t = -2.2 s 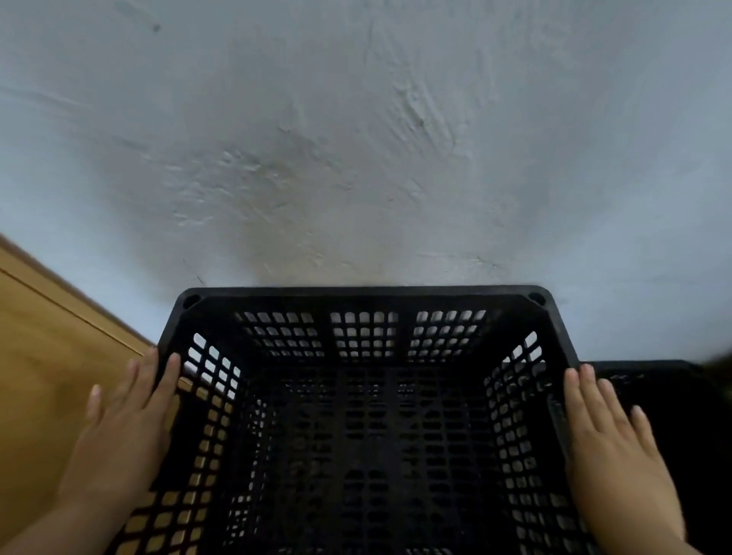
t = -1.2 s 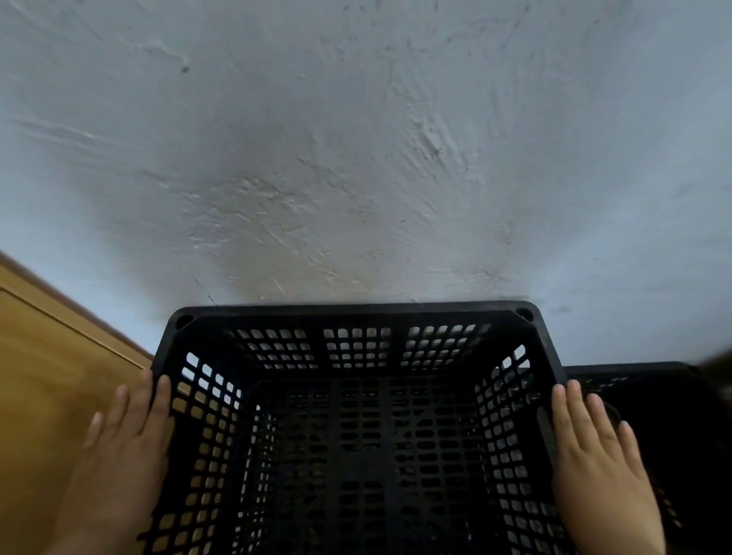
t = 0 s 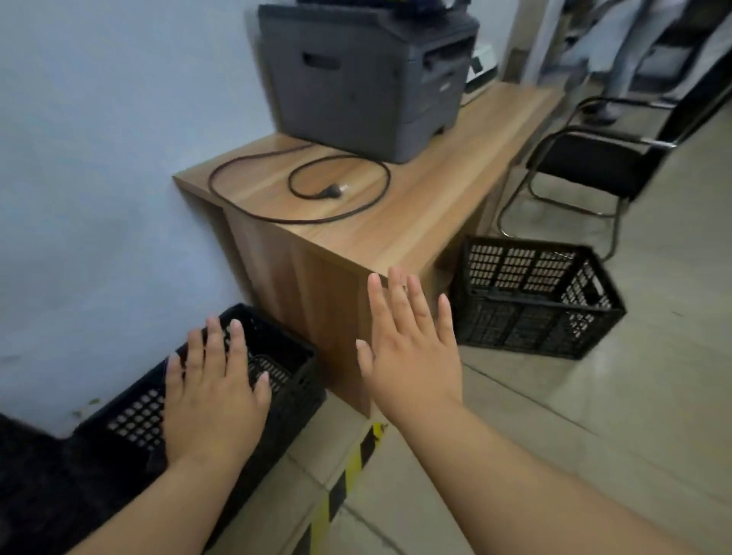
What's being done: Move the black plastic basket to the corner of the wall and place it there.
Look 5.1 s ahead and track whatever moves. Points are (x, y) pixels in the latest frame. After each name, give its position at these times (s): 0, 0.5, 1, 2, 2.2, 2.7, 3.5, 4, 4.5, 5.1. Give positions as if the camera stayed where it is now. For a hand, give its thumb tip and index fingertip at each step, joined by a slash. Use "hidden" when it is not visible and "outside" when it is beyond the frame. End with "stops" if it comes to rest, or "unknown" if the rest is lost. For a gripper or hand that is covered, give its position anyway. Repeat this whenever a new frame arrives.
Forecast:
black plastic basket with chipped corner: (535, 298) (535, 298) (535, 298) (535, 298) (522, 289) (524, 291) (588, 266) (634, 335) (622, 447) outside
left hand: (268, 363)/(229, 311) (584, 312)/(575, 262) (575, 222)/(569, 192) (484, 265)/(478, 245) (471, 268)/(471, 245) (460, 272)/(468, 246) (502, 251)/(506, 215) (523, 334)/(532, 275) outside/(477, 507) unknown
right hand: (360, 329)/(377, 266) (674, 297)/outside (661, 222)/(690, 190) (588, 276)/(594, 255) (592, 280)/(590, 258) (598, 277)/(596, 256) (678, 234)/(669, 203) (724, 272)/(715, 230) (678, 306)/(663, 260) (567, 329)/(530, 270)

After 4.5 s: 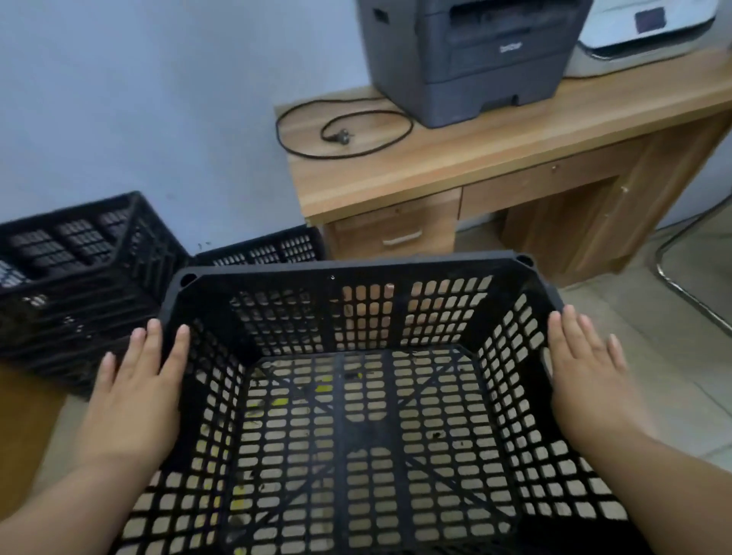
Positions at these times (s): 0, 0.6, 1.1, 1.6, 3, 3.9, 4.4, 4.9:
black plastic basket with chipped corner: (368, 423) (148, 393) (119, 252) (163, 186) (187, 154) (189, 150) (188, 149) (195, 162)
left hand: (163, 392)/(170, 320) outside outside outside (59, 125)/(59, 87) (61, 131)/(52, 92) (62, 135)/(50, 98) (64, 157)/(56, 117)
right hand: (566, 367)/(563, 300) (297, 264)/(274, 200) (235, 137)/(214, 85) (245, 86)/(244, 62) (264, 82)/(257, 53) (254, 62)/(245, 38) (240, 53)/(233, 29) (274, 100)/(262, 66)

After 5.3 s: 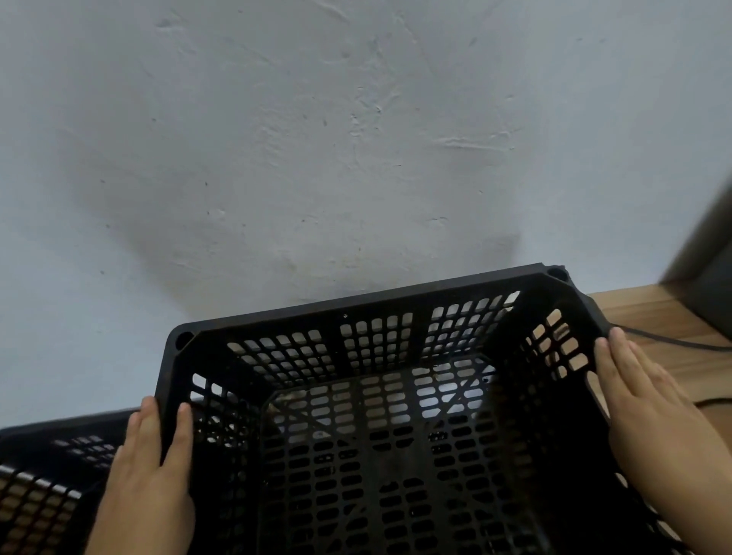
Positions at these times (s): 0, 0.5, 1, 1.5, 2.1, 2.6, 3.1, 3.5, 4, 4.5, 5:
black plastic basket with chipped corner: (395, 441) (396, 455) (392, 460) (394, 456) (390, 465) (389, 473) (391, 470) (393, 475) (391, 475) (390, 473) (380, 474)
left hand: (150, 527)/(183, 418) (153, 536)/(186, 429) (206, 477)/(218, 405) (206, 510)/(213, 428) (215, 512)/(225, 438) (242, 520)/(249, 441) (264, 483)/(259, 446) (264, 476)/(263, 435) (262, 481)/(261, 442) (263, 479)/(259, 441) (244, 472)/(227, 447)
right hand: (604, 438)/(598, 334) (616, 434)/(588, 353) (572, 446)/(554, 374) (564, 413)/(548, 366) (533, 428)/(518, 372) (524, 446)/(506, 399) (505, 434)/(505, 388) (509, 432)/(517, 405) (498, 431)/(520, 416) (497, 436)/(518, 421) (403, 420)/(422, 389)

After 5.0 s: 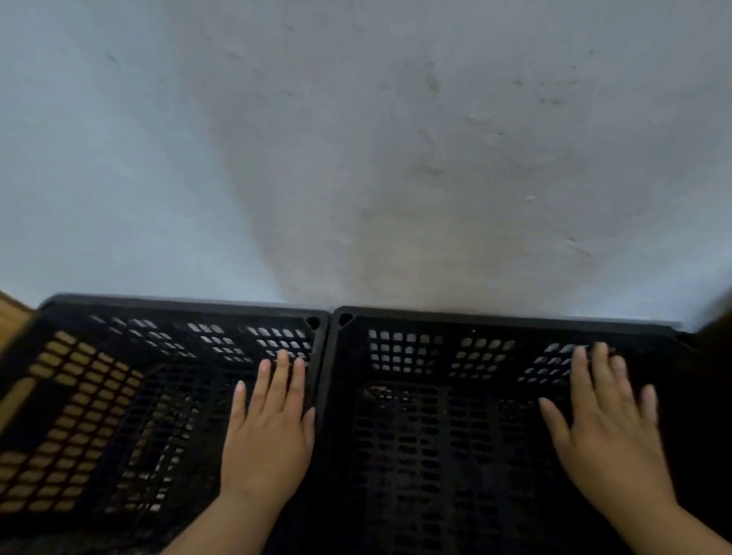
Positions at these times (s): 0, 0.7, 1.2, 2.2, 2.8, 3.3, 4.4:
black plastic basket: (160, 423) (160, 423) (160, 423) (149, 456) (156, 450) (160, 444) (169, 438)
left hand: (308, 405)/(290, 368) outside outside outside outside outside outside
right hand: (544, 392)/(579, 355) (240, 446)/(254, 397) (240, 465)/(264, 416) (184, 534)/(242, 473) (167, 544)/(237, 478) (166, 531)/(228, 471) (130, 540)/(201, 469)

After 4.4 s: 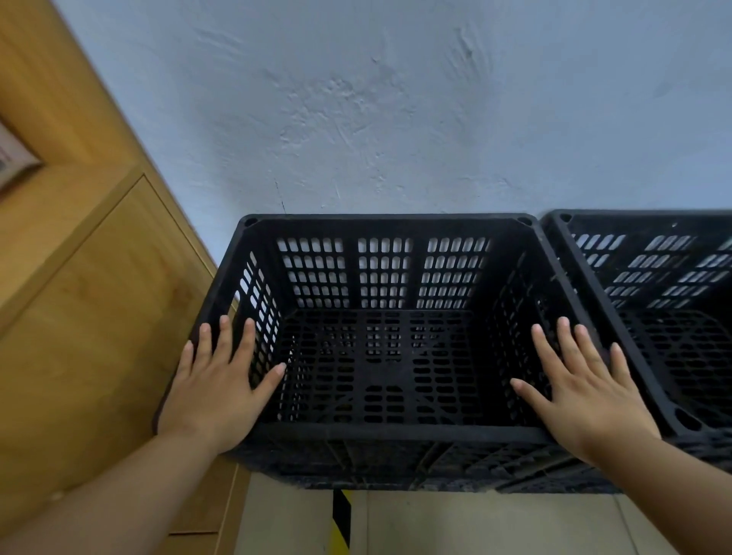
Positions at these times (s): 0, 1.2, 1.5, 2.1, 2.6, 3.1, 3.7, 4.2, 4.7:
black plastic basket: (385, 349) (388, 348) (376, 336) stops
black plastic basket with chipped corner: (669, 338) (669, 338) (669, 338) (669, 338) (693, 344) (709, 353) outside outside outside
left hand: (280, 361)/(246, 310) (276, 360)/(245, 309) (297, 339)/(264, 300) (693, 294)/(650, 234) (586, 316)/(586, 256) (605, 313)/(618, 248) (686, 393)/outside outside unknown
right hand: (516, 370)/(538, 317) (529, 371)/(537, 318) (574, 347)/(576, 298) outside outside outside outside outside unknown

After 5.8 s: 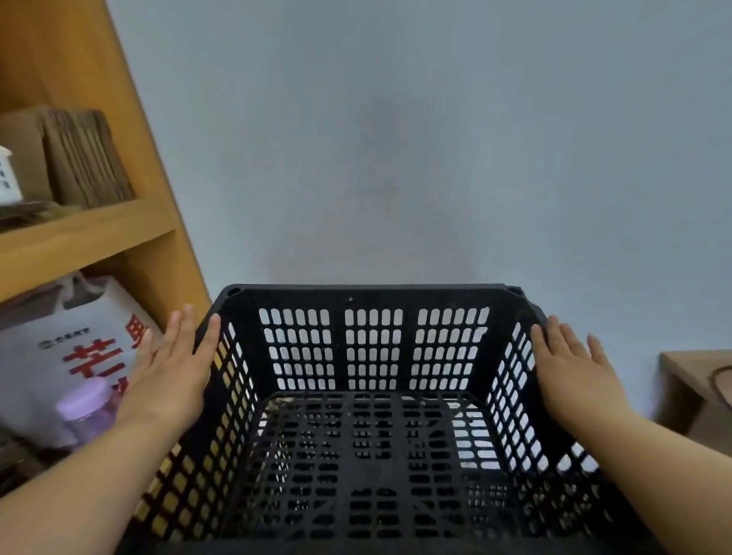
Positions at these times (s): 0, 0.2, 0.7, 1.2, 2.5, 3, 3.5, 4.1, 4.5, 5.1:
black plastic basket with chipped corner: (373, 441) (355, 407) (325, 388) (323, 388) (325, 413) (317, 411) stops
left hand: (192, 379)/(204, 305) (203, 369)/(215, 303) (215, 362)/(226, 310) (225, 370)/(230, 322) (211, 397)/(201, 371) (221, 375)/(205, 363) (225, 379)/(206, 364) (229, 386)/(209, 366) (227, 390)/(209, 364) (229, 377)/(214, 360)
right hand: (552, 365)/(539, 314) (506, 349)/(498, 307) (455, 356)/(451, 319) (450, 359)/(448, 324) (470, 407)/(473, 364) (462, 390)/(467, 358) (453, 393)/(467, 361) (451, 387)/(466, 358) (474, 398)/(472, 356) (472, 397)/(471, 358)

